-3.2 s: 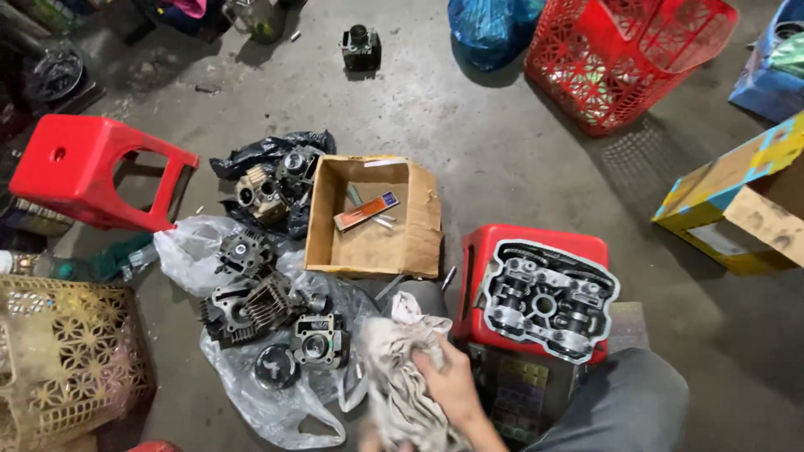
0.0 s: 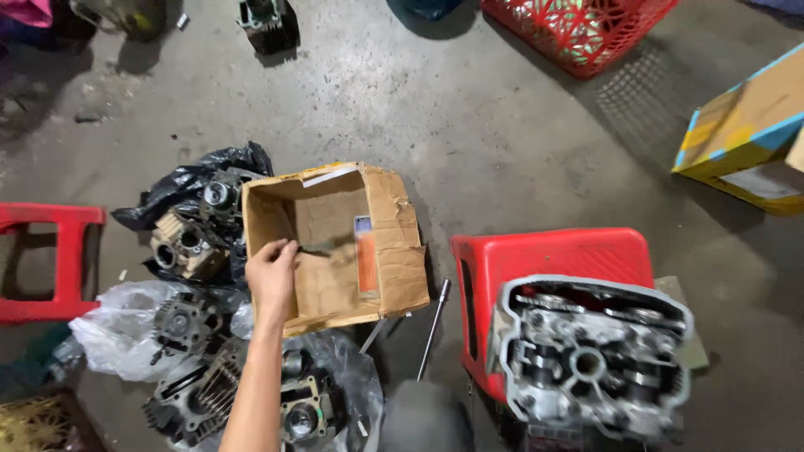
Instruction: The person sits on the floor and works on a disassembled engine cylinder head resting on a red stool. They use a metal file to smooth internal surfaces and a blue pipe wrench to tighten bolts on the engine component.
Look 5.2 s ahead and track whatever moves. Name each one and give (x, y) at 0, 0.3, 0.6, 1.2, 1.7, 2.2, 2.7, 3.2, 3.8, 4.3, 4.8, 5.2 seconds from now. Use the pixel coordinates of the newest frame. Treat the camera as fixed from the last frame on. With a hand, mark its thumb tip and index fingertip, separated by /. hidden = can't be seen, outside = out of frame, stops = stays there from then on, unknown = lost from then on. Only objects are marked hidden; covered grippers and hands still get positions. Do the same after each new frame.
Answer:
metal feeler gauge set: (312, 252) (303, 298) outside outside outside (799, 444) (725, 394) (657, 350) (630, 335) (711, 384) outside outside
left hand: (293, 250)/(290, 246) (282, 309)/(283, 309) outside outside outside (584, 418)/(554, 339) (566, 425)/(569, 299) (566, 426)/(570, 302) (566, 420)/(571, 301) (588, 451)/(572, 312) outside outside

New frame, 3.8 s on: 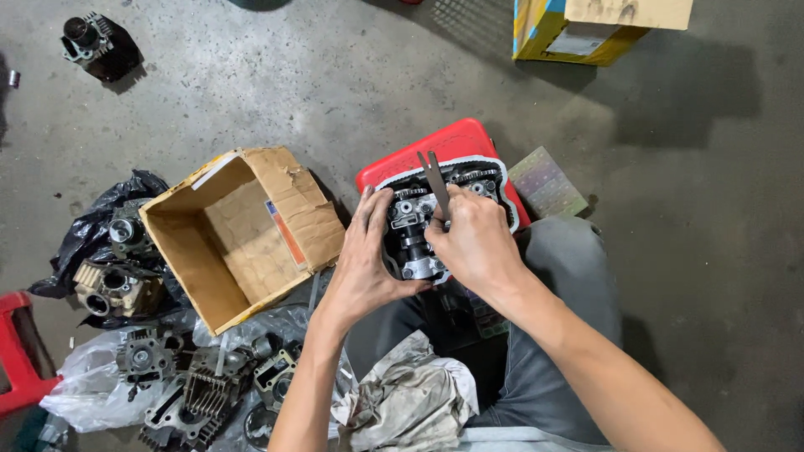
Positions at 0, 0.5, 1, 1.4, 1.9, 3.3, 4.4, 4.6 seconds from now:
metal feeler gauge set: (441, 201) (489, 211) (578, 339) (583, 351) (583, 354) (562, 327) (479, 186) (477, 186)
left hand: (426, 287)/(391, 192) (435, 300)/(381, 199) (424, 294)/(455, 315) (468, 348)/(469, 356) (472, 356)/(472, 362) (504, 381)/(507, 380) (431, 288)/(397, 187) (427, 289)/(396, 188)
right hand: (443, 218)/(444, 217) (468, 233)/(468, 241) (507, 330)/(502, 319) (539, 358)/(529, 356) (546, 369)/(535, 365) (536, 352)/(529, 352) (459, 212)/(468, 226) (459, 214)/(464, 224)

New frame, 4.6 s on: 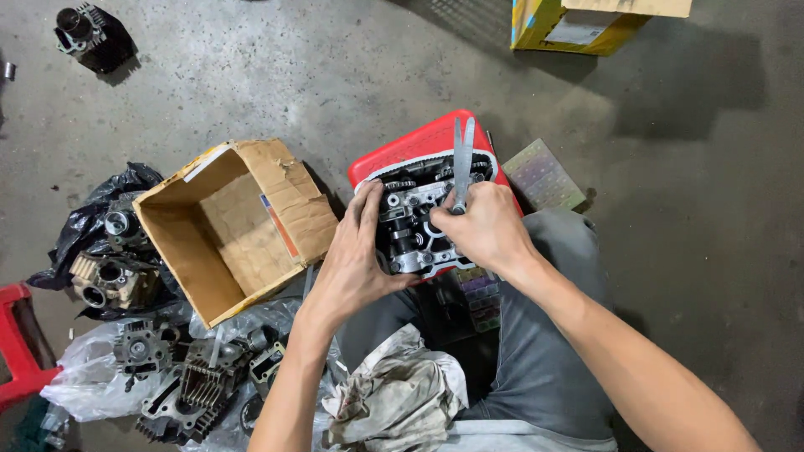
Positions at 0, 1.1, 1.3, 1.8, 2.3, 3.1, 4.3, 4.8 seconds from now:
metal feeler gauge set: (461, 182) (442, 193) (439, 189) (449, 187) (443, 187) (437, 187) (438, 188) (425, 197)
right hand: (443, 211)/(448, 220) (434, 218)/(446, 224) (431, 209)/(445, 225) (427, 212)/(430, 230) (421, 216)/(423, 233) (424, 212)/(431, 219) (429, 211)/(434, 220) (420, 220)/(424, 221)

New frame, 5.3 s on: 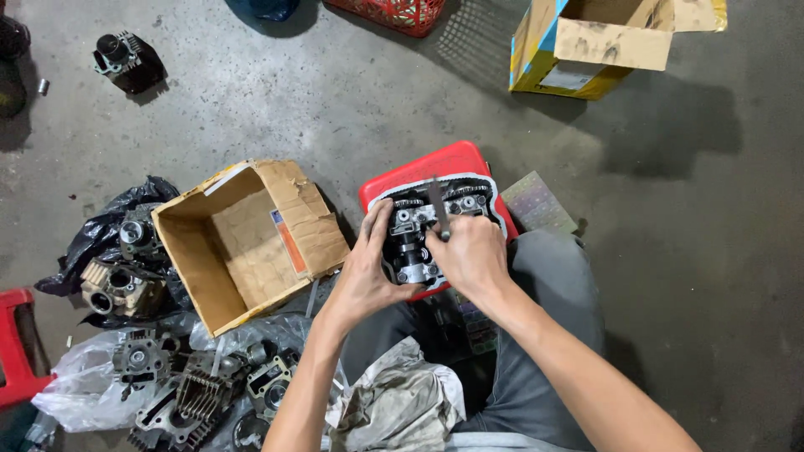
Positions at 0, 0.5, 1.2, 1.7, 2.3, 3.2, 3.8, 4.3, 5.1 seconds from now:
metal feeler gauge set: (441, 218) (452, 220) (437, 225) (518, 276) (542, 346) (494, 229) (490, 232) (486, 221) (482, 214)
left hand: (420, 289)/(393, 203) (418, 293)/(391, 202) (434, 302)/(397, 213) (433, 317)/(440, 318) (466, 368)/(472, 356) (389, 276)/(386, 259) (388, 275)/(385, 257) (435, 276)/(395, 214) (430, 278)/(392, 212)
right hand: (436, 232)/(441, 244) (452, 235)/(463, 254) (442, 251)/(450, 254) (479, 305)/(478, 311) (523, 369)/(510, 368) (469, 251)/(446, 235) (468, 256)/(446, 241) (459, 245)/(460, 245) (451, 240)/(455, 242)

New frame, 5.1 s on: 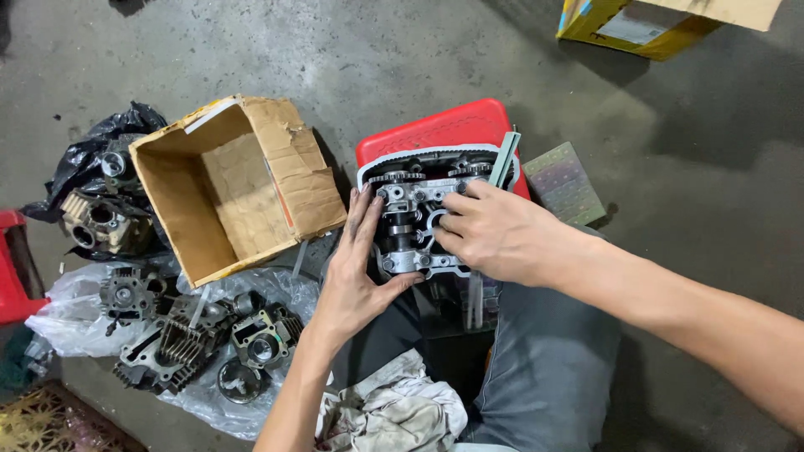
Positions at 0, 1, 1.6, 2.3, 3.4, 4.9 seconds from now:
metal feeler gauge set: (492, 207) (446, 223) (434, 212) (425, 216) (413, 230) (434, 202)
left hand: (424, 274)/(383, 197) (419, 289)/(380, 184) (418, 285)/(377, 181) stops
right hand: (450, 237)/(457, 237) (464, 232)/(455, 230) (451, 233)/(461, 242) (450, 233)/(462, 243) (430, 243)/(438, 242) (436, 219)/(443, 220)

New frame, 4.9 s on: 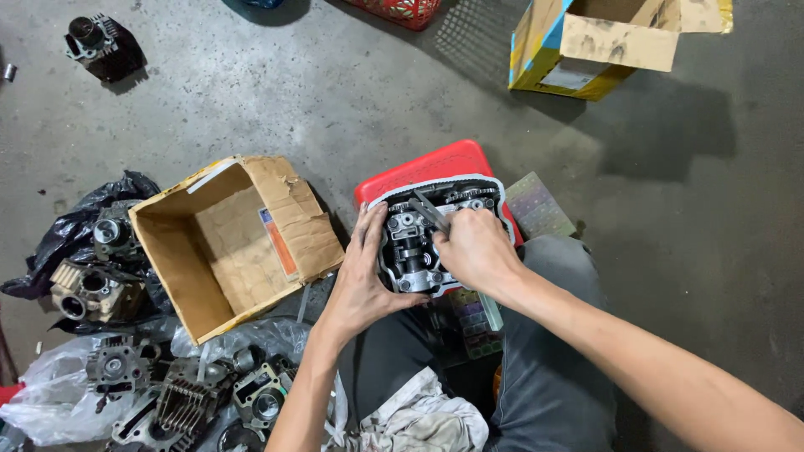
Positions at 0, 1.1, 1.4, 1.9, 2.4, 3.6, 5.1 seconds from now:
metal feeler gauge set: (440, 223) (434, 231) (430, 235) (425, 236) (456, 217) (538, 246) (574, 235)
silver twin-cam cylinder head: (440, 236) (440, 236) (440, 236) (440, 236) (440, 236) (439, 236) (447, 255)
left hand: (427, 301)/(387, 206) (427, 303)/(386, 209) (427, 302)/(387, 209) (430, 300)/(387, 209) (426, 297)/(387, 209) (376, 303)/(383, 271) (413, 318)/(413, 310)
right hand: (443, 238)/(447, 240) (436, 243)/(444, 255) (433, 246)/(440, 256) (433, 246)/(434, 248) (458, 233)/(464, 236) (516, 227)/(512, 224) (534, 221)/(533, 219)

